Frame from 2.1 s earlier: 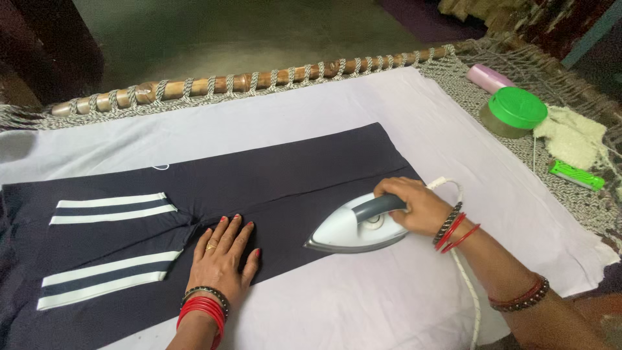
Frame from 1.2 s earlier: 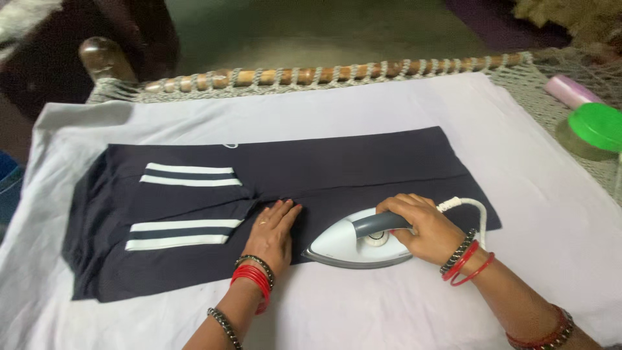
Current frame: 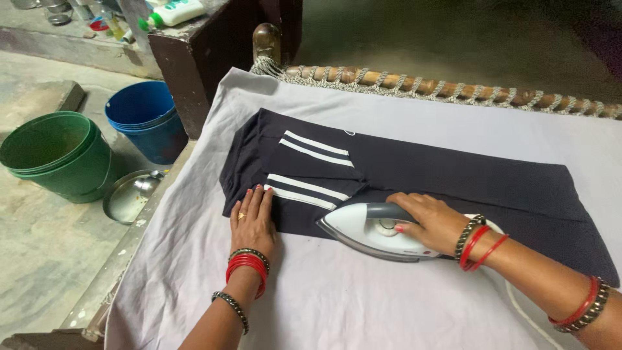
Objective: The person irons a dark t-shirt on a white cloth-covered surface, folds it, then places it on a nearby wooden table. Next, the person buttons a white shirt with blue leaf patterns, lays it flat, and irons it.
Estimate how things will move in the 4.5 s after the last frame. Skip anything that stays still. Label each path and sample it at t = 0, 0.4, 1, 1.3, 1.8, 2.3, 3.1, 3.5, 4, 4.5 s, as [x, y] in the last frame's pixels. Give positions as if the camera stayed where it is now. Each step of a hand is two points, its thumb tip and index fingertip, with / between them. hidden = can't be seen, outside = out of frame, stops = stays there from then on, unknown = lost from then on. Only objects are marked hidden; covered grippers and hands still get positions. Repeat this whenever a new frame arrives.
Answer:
white and grey electric iron: [381, 231] [384, 231] [448, 227] [482, 234] [558, 256] [548, 236] [385, 155] [358, 140] [333, 123] [335, 123]
left hand: [265, 222]/[270, 189] [266, 220]/[272, 189] [265, 220]/[271, 191] [263, 220]/[272, 193] [264, 223]/[272, 194] [286, 222]/[285, 195] [293, 220]/[288, 195] stops
right hand: [395, 228]/[386, 202] [395, 227]/[392, 203] [464, 221]/[467, 201] [502, 233]/[503, 210] [587, 263]/[582, 240] [572, 237]/[580, 215] [393, 144]/[395, 130] [364, 129]/[366, 113] [338, 112]/[338, 97] [344, 117]/[340, 98]

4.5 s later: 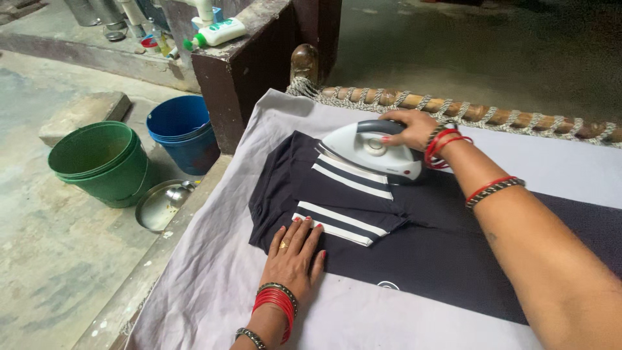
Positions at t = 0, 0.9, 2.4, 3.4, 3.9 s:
white and grey electric iron: [372, 150] [347, 143] [475, 214] outside outside
left hand: [322, 252]/[318, 224] [321, 252]/[318, 224] [318, 251]/[319, 224] [302, 256]/[306, 229] [298, 255]/[302, 228]
right hand: [382, 145]/[379, 124] [352, 132]/[353, 113] [482, 202]/[491, 181] outside outside

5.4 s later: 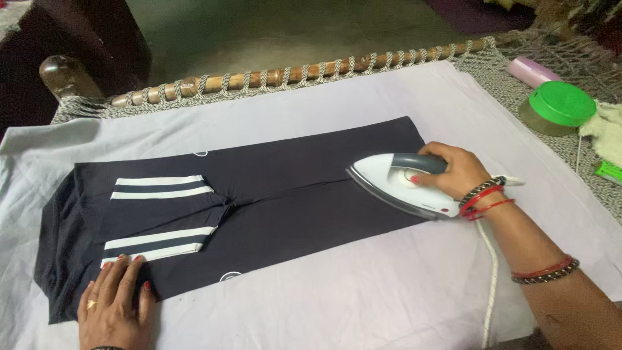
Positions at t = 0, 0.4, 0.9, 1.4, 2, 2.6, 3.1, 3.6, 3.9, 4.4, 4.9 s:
white and grey electric iron: [406, 185] [384, 200] [334, 219] [351, 227] [498, 200] [518, 181] [533, 181] stops
dark t-shirt with white-striped sleeves: [248, 206] [248, 206] [248, 206] [248, 206] [248, 206] [248, 206] [248, 206] [258, 202] [253, 202] [250, 205] [222, 214]
left hand: [147, 288]/[136, 258] [147, 287]/[138, 256] [151, 284]/[141, 254] [150, 284]/[140, 255] [158, 276]/[149, 248] [296, 283]/[290, 256] [303, 275]/[294, 237] [311, 271]/[301, 232] stops
right hand: [414, 181]/[421, 158] [391, 196]/[396, 176] [341, 215]/[346, 196] [360, 223]/[356, 200] [503, 182]/[520, 177] [552, 169]/[549, 173] [468, 144]/[466, 144] [416, 161]/[436, 159] [418, 160]/[432, 153] [395, 152]/[411, 136] [305, 173]/[316, 150]

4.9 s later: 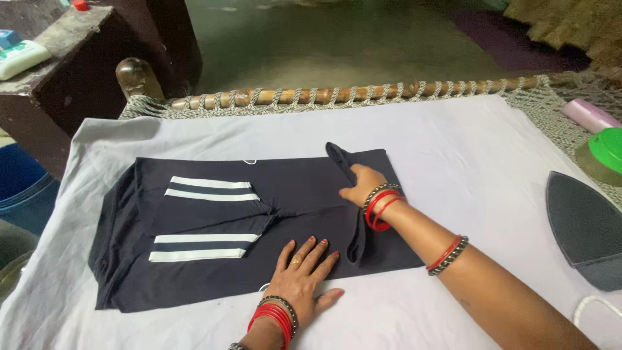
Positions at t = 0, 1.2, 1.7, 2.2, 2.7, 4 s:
left hand: [343, 292]/[336, 255] [316, 197]/[284, 199] [318, 194]/[298, 191] [304, 197]/[294, 181] [350, 216]/[332, 187] [340, 222]/[318, 185]
right hand: [341, 193]/[353, 171] [407, 187]/[405, 180] [414, 195]/[412, 190] [414, 196]/[412, 189] [368, 255]/[361, 228] [358, 214]/[371, 182]

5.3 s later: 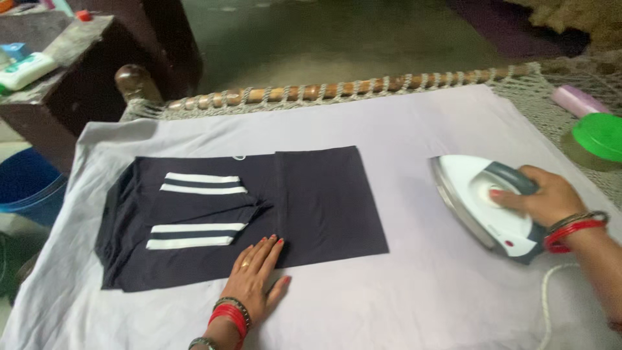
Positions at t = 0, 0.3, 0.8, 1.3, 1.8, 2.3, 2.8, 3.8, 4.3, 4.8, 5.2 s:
white and grey electric iron: [488, 205] [387, 223] [341, 225] [340, 242] [370, 217] [328, 183] [336, 180] [376, 157] [375, 163] [325, 174] [312, 198]
left hand: [286, 278]/[279, 239] [285, 276]/[273, 236] [289, 273]/[270, 231] [291, 275]/[276, 232] [293, 281]/[295, 252] stops
right hand: [493, 196]/[508, 189] [392, 217]/[401, 205] [349, 216]/[354, 204] [353, 239]/[350, 228] [374, 209]/[382, 200] [329, 173]/[335, 159] [336, 168]/[343, 150] [379, 145]/[392, 129] [375, 151]/[387, 138] [311, 156]/[331, 152] [298, 176]/[312, 184]

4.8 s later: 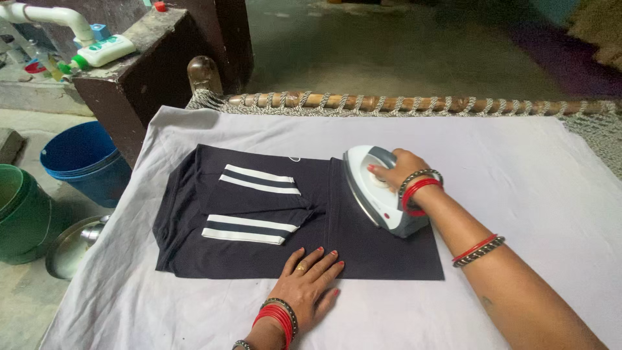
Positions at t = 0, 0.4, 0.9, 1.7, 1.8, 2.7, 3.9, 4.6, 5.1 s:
white and grey electric iron: [381, 189] [371, 213] [366, 198] [397, 213] [410, 214] [404, 272] [380, 202] [414, 189] [461, 196]
left hand: [336, 293]/[340, 264] [335, 293]/[339, 264] [335, 294]/[338, 262] [334, 292]/[337, 261] [334, 292]/[337, 261] [310, 288]/[324, 244] [313, 291]/[336, 257] stops
right hand: [368, 169]/[387, 166] [357, 187]/[368, 197] [353, 168]/[363, 178] [386, 193]/[396, 191] [403, 197]/[411, 193] [413, 278]/[404, 267] [378, 189]/[377, 182] [419, 174]/[417, 167] [465, 180]/[468, 180]

